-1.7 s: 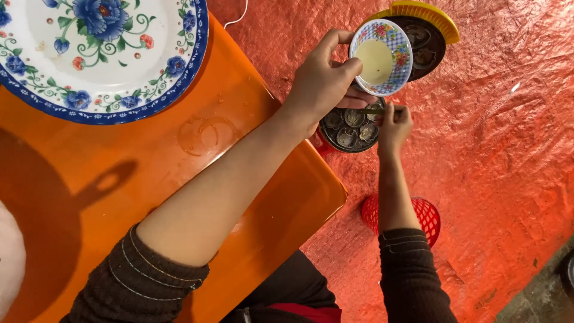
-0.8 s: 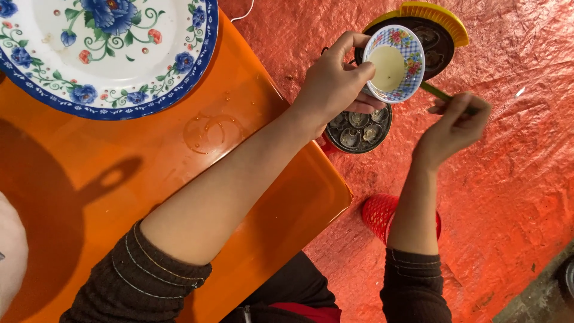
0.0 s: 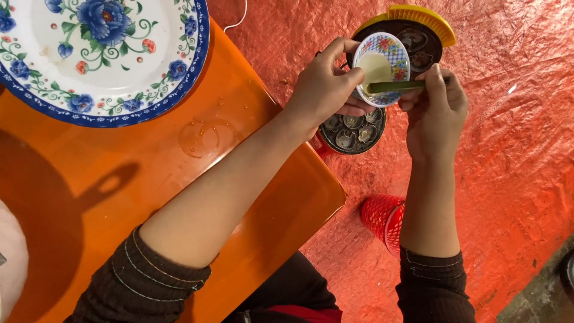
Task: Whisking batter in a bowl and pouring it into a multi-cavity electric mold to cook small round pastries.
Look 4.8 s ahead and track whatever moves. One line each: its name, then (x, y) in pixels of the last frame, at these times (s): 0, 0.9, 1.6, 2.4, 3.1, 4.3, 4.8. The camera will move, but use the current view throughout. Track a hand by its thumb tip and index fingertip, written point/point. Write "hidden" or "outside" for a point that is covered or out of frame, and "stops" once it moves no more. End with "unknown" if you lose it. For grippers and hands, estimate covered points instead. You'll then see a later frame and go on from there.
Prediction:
green stalk brush: (404, 86) (375, 112) (368, 120) (478, 95) (414, 78) (378, 117) (384, 115)
right hand: (435, 69)/(422, 84) (369, 115)/(371, 120) (364, 122)/(366, 125) (506, 106)/(491, 106) (440, 67)/(430, 77) (387, 113)/(387, 117) (387, 116)/(386, 119)

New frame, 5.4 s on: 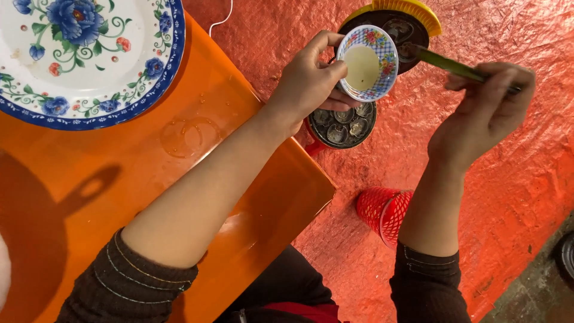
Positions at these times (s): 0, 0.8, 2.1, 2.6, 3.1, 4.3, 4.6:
green stalk brush: (462, 70) (427, 73) hidden hidden hidden (369, 124) (391, 125)
right hand: (509, 74)/(485, 76) (455, 68)/(441, 75) (338, 109)/(342, 113) (332, 108)/(337, 106) (332, 116)/(334, 120) (380, 121)/(376, 125) (404, 126)/(400, 128)

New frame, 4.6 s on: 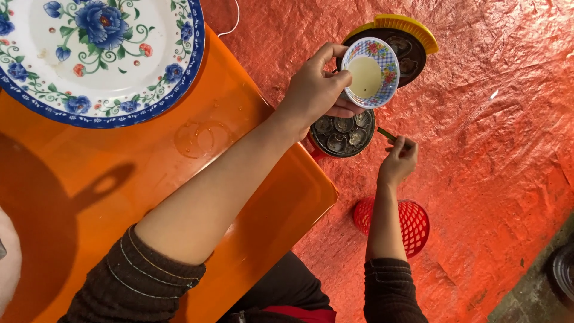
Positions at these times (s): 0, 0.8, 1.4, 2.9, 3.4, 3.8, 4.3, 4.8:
small blue checkered floral bowl: (370, 73) (299, 134) outside outside stops
green stalk brush: (390, 136) (472, 115) (183, 276) outside outside outside outside outside
left hand: (347, 76)/(354, 59) (243, 184)/(254, 131) outside outside outside outside outside outside
right hand: (403, 137)/(399, 140) (502, 141)/(495, 135) (192, 282)/(195, 274) outside unknown

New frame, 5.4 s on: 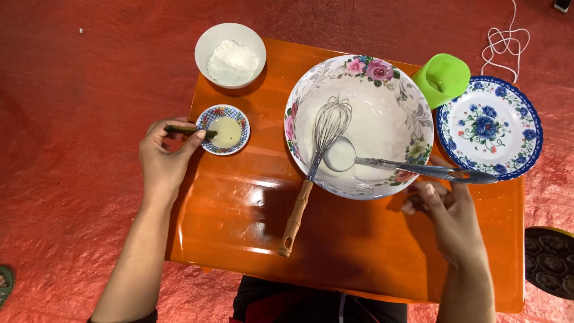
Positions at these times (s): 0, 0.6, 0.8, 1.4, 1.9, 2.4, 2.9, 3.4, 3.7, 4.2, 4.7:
green stalk brush: (188, 131) (214, 135) (214, 135) (214, 135) (214, 135) hidden hidden hidden hidden hidden hidden
large white mixing bowl with pink roses: (359, 127) (364, 129) (371, 137) (367, 148) (416, 194) outside outside outside outside outside outside
wire whisk with wooden handle: (309, 179) (310, 174) (306, 168) (290, 167) (336, 184) (515, 208) (553, 191) (564, 170) (552, 176) (554, 182) (544, 175)
metal ladle: (405, 167) (407, 168) (406, 187) (444, 213) (507, 266) outside outside outside (569, 316) (559, 303) (558, 299)
left hand: (203, 132)/(195, 130) (193, 128)/(171, 114) (204, 188)/(190, 181) (332, 156)/(321, 133) (397, 187)/(382, 159) outside/(550, 182) outside/(568, 205) outside outside outside outside
right hand: (422, 185)/(428, 159) (409, 176)/(430, 156) (401, 195)/(428, 182) (500, 244)/(478, 230) outside/(547, 308) outside outside outside outside outside outside/(565, 321)

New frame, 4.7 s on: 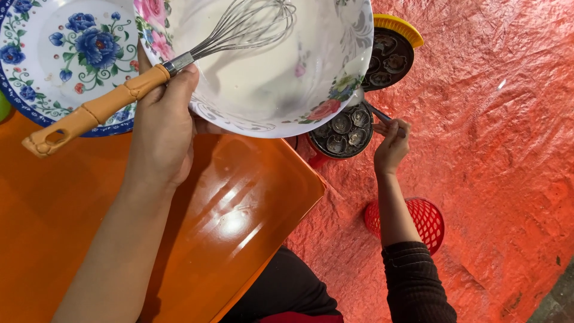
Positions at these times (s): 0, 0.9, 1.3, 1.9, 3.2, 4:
metal ladle: (375, 110) (378, 110) (378, 110) (386, 115) (406, 122) (384, 138)
left hand: (193, 68)/(203, 63) (191, 66)/(205, 62) (191, 66)/(206, 64) (192, 67)/(143, 30) (192, 70)/(142, 37) (193, 70)/(150, 29)
right hand: (397, 123)/(390, 124) (399, 128)/(392, 126) (397, 127)/(391, 126) (415, 129)/(408, 128) (435, 141)/(428, 140) (388, 161)/(383, 153)

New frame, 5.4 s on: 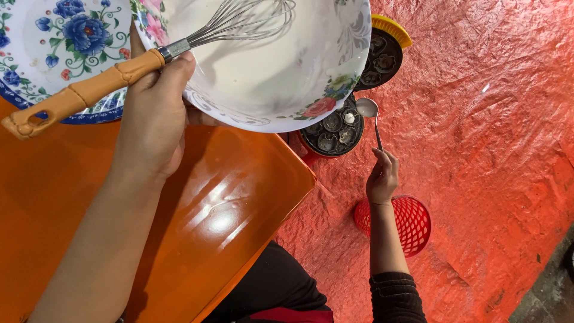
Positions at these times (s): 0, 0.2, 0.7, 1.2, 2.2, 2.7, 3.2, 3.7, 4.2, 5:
large white mixing bowl with pink roses: (251, 36) (251, 36) (251, 36) (252, 36) (284, 45) (282, 51) (279, 46) (262, 36) (232, 23) (222, 27)
wire whisk with wooden handle: (167, 53) (166, 53) (166, 54) (168, 56) (200, 68) (205, 76) (204, 73) (187, 64) (146, 48) (132, 43)
metal ladle: (378, 135) (376, 135) (373, 136) (388, 137) (446, 96) (366, 124) (373, 119) (430, 92) (420, 104) (340, 123)
left hand: (188, 59)/(152, 14) (186, 59)/(149, 14) (188, 58)/(146, 16) (190, 60)/(146, 18) (212, 74)/(178, 21) (211, 81)/(175, 17) (209, 77)/(171, 21) (194, 74)/(157, 17) (162, 54)/(111, 11) (150, 49)/(95, 1)
right hand: (379, 158)/(376, 150) (378, 158)/(375, 150) (378, 157)/(372, 150) (408, 157)/(407, 155) outside/(536, 130) (442, 127)/(430, 126) (437, 143)/(427, 127) (525, 88)/(512, 82) (469, 109)/(466, 101) (347, 141)/(344, 135)

